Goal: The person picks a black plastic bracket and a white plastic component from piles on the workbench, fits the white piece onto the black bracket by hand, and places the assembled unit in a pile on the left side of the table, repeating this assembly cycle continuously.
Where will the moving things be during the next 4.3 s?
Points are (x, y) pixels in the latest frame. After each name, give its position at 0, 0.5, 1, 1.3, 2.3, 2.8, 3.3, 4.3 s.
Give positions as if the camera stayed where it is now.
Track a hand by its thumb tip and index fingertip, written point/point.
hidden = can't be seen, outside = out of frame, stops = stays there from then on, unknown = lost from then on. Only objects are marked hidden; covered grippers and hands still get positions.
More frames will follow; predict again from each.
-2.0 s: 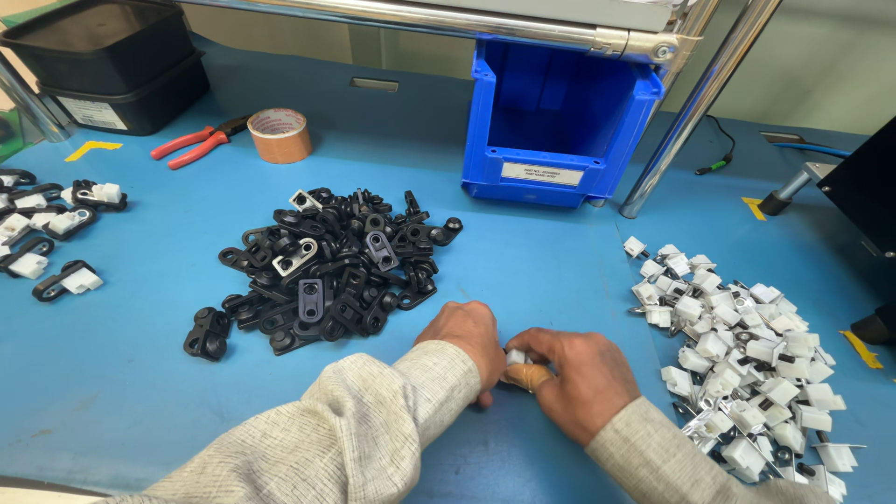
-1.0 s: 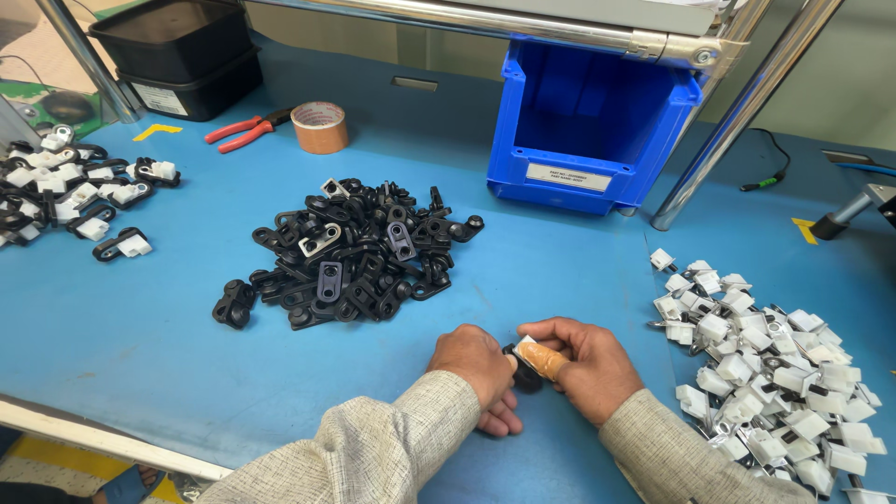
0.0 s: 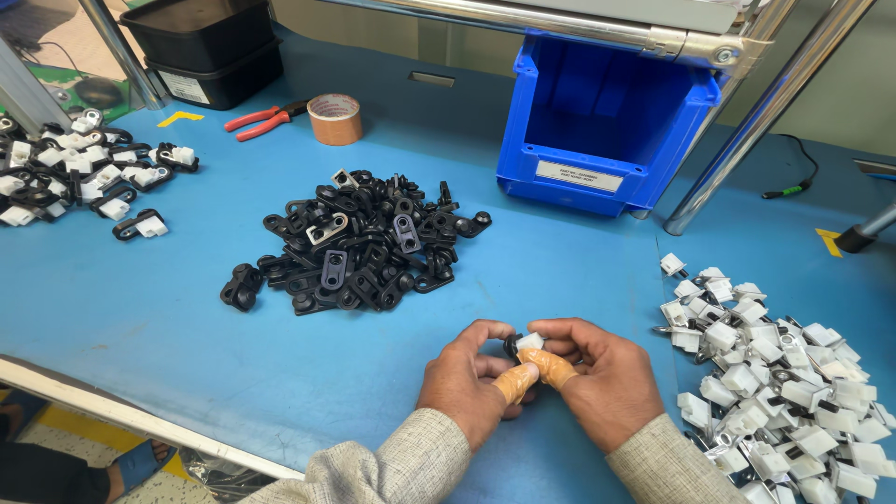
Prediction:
black plastic bracket: (514, 349) (559, 383) (550, 378) (509, 373) (464, 343) (454, 330) (463, 347) (465, 347)
white plastic component: (529, 343) (575, 376) (565, 375) (515, 357) (467, 342) (456, 331) (465, 346) (469, 349)
left hand: (532, 371)/(515, 338) (574, 415)/(573, 371) (583, 397)/(559, 414) (505, 365)/(508, 380) (468, 357)/(476, 328) (464, 354)/(468, 330) (465, 364)/(474, 331) (464, 366)/(473, 332)
right hand: (537, 364)/(531, 334) (579, 390)/(575, 366) (579, 385)/(569, 366) (531, 362)/(523, 345) (486, 339)/(483, 354) (474, 350)/(469, 327) (484, 352)/(484, 353) (497, 354)/(507, 319)

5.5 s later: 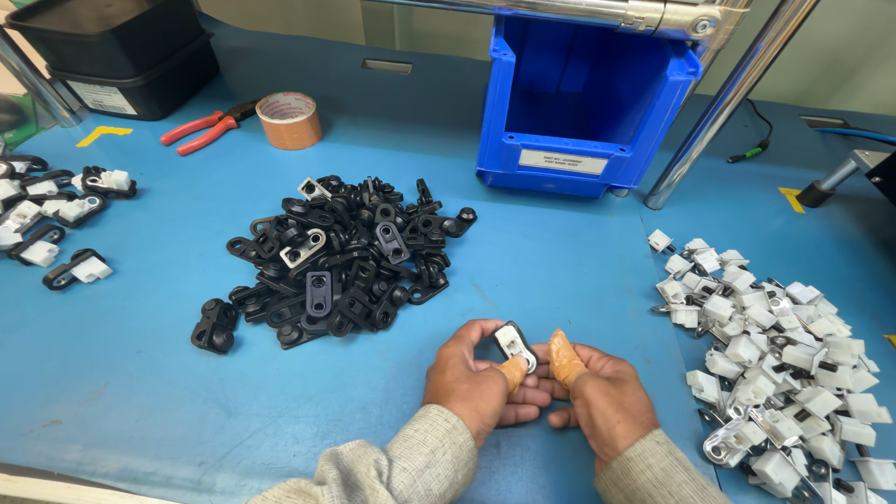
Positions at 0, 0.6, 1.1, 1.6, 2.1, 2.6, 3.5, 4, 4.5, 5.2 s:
black plastic bracket: (512, 346) (500, 357) (489, 377) (518, 373) (526, 361) (524, 363) (518, 380) (516, 393) (526, 409) (532, 447)
white plastic component: (512, 344) (501, 357) (494, 380) (519, 368) (528, 358) (526, 360) (519, 377) (524, 394) (525, 406) (531, 424)
left hand: (521, 357)/(505, 327) (516, 374)/(499, 345) (522, 400)/(495, 382) (503, 362)/(508, 373) (515, 366)/(518, 371) (513, 369)/(513, 376) (509, 385)/(502, 389) (543, 415)/(522, 389) (543, 425)/(524, 387) (550, 451)/(527, 420)
right hand: (554, 339)/(535, 362) (534, 366)/(523, 368) (525, 385)/(519, 384) (541, 361)/(524, 371) (561, 342)/(542, 360) (554, 345)/(533, 361) (534, 412)/(530, 366) (559, 395)/(545, 381) (560, 418)/(548, 402) (543, 412)/(534, 415)

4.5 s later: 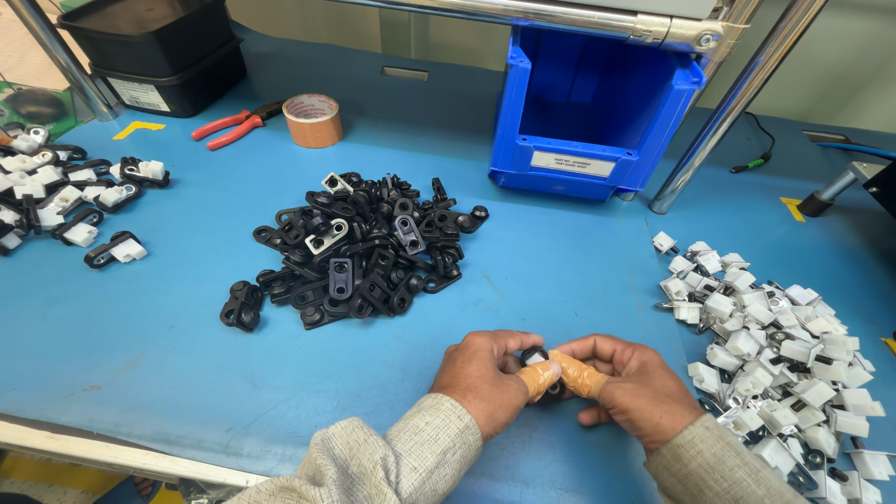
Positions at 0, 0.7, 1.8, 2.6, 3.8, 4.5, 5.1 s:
black plastic bracket: (538, 364) (542, 397) (545, 369) (520, 359) hidden hidden hidden
black plastic bracket: (249, 307) (249, 307) (249, 307) (249, 307) (271, 297) (523, 371) (504, 402)
left hand: (553, 371)/(536, 344) (559, 393)/(538, 372) (545, 369)/(535, 354) (512, 339)/(504, 352) (279, 319)/(259, 277) (524, 389)/(532, 362) (504, 420)/(514, 367)
right hand: (568, 373)/(556, 362) (552, 369)/(543, 374) (558, 387)/(549, 350) (533, 370)/(523, 346) (533, 357)/(526, 352) (617, 329)/(615, 323) (659, 275)/(669, 258)

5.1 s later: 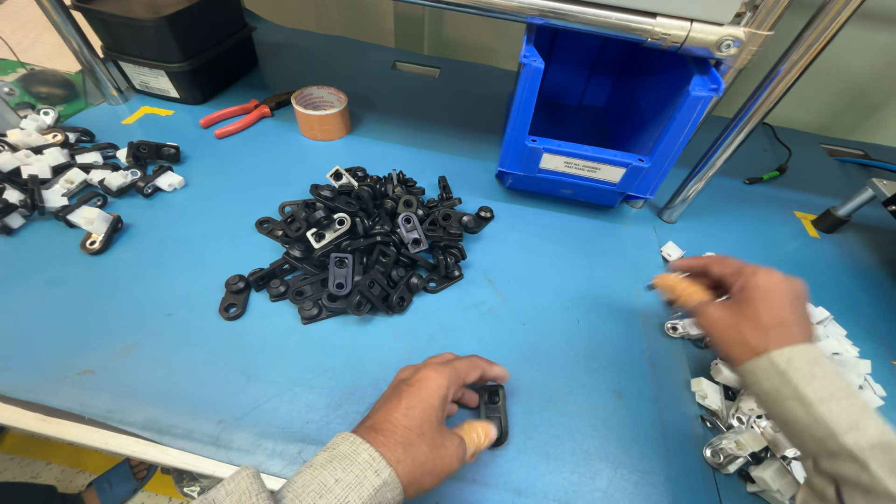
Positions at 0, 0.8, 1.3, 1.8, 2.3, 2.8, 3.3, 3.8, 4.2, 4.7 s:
black plastic bracket: (491, 413) (540, 399) (591, 387) (586, 374) (586, 373) (592, 363) (591, 369) (585, 346) (580, 350) (562, 371)
white plastic component: (675, 287) (598, 340) (601, 361) (596, 359) (589, 351) (591, 344) (597, 342) (602, 336) (593, 341) (559, 366)
left hand: (488, 434)/(503, 379) (531, 381)/(516, 384) (577, 375)/(558, 378) (568, 355)/(568, 364) (577, 335)/(572, 347) (591, 365)/(570, 373) (579, 346)/(578, 346) (594, 358)/(586, 336) (596, 383)/(579, 334) (568, 390)/(564, 348)
right hand: (661, 288)/(673, 271) (600, 357)/(610, 336) (602, 384)/(615, 347) (602, 381)/(608, 349) (596, 367)/(591, 332) (609, 367)/(589, 330) (604, 356)/(601, 331) (606, 352)/(600, 327) (592, 353)/(593, 335) (580, 365)/(572, 370)

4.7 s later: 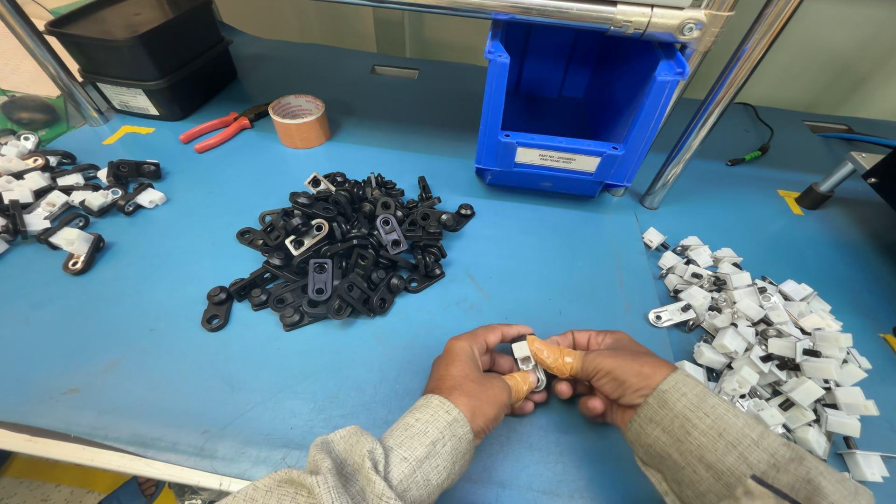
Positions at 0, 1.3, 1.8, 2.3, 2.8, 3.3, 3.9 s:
black plastic bracket: (526, 358) (525, 358) (523, 364) (520, 367) (525, 379) (539, 381) (542, 378)
white plastic component: (525, 354) (525, 353) (525, 359) (520, 364) (522, 371) (537, 381) (542, 378)
left hand: (530, 376)/(528, 336) (533, 375)/(526, 335) (527, 380)/(523, 344) (524, 383)/(514, 349) (539, 392)/(519, 362) (539, 390)/(531, 371) (542, 390)/(532, 379)
right hand: (547, 352)/(541, 357) (555, 379)/(550, 365) (557, 363)/(541, 366) (559, 383)/(539, 374) (559, 381)/(545, 380) (579, 356)/(563, 372) (583, 339)/(563, 359)

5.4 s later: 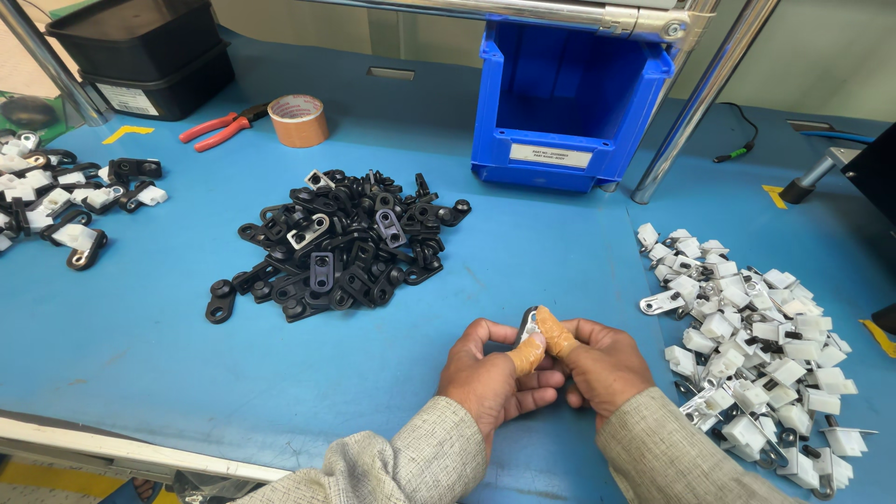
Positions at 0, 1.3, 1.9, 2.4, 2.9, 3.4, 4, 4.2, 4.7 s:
black plastic bracket: (528, 328) (533, 332) (532, 340) (529, 331) (531, 335) (400, 310) hidden hidden hidden
white plastic component: (531, 328) (532, 332) (537, 341) (530, 330) (536, 330) (382, 295) (150, 221) (81, 199) (81, 199)
white plastic component: hidden hidden hidden hidden hidden hidden (643, 289) (566, 313) (576, 345)
left hand: (535, 336)/(522, 343) (533, 341)/(522, 345) (542, 349)/(526, 348) (532, 337)/(522, 344) (546, 365)/(521, 315) (382, 319)/(373, 294) (128, 208)/(88, 167) (230, 236)/(227, 225) (313, 264)/(299, 244)
right hand: (550, 327)/(543, 343) (560, 327)/(553, 328) (552, 323)/(543, 326) (545, 384)/(539, 345) (564, 341)/(548, 323) (602, 301)/(602, 276) (637, 280)/(646, 271) (573, 299)/(571, 265) (579, 358)/(595, 356)

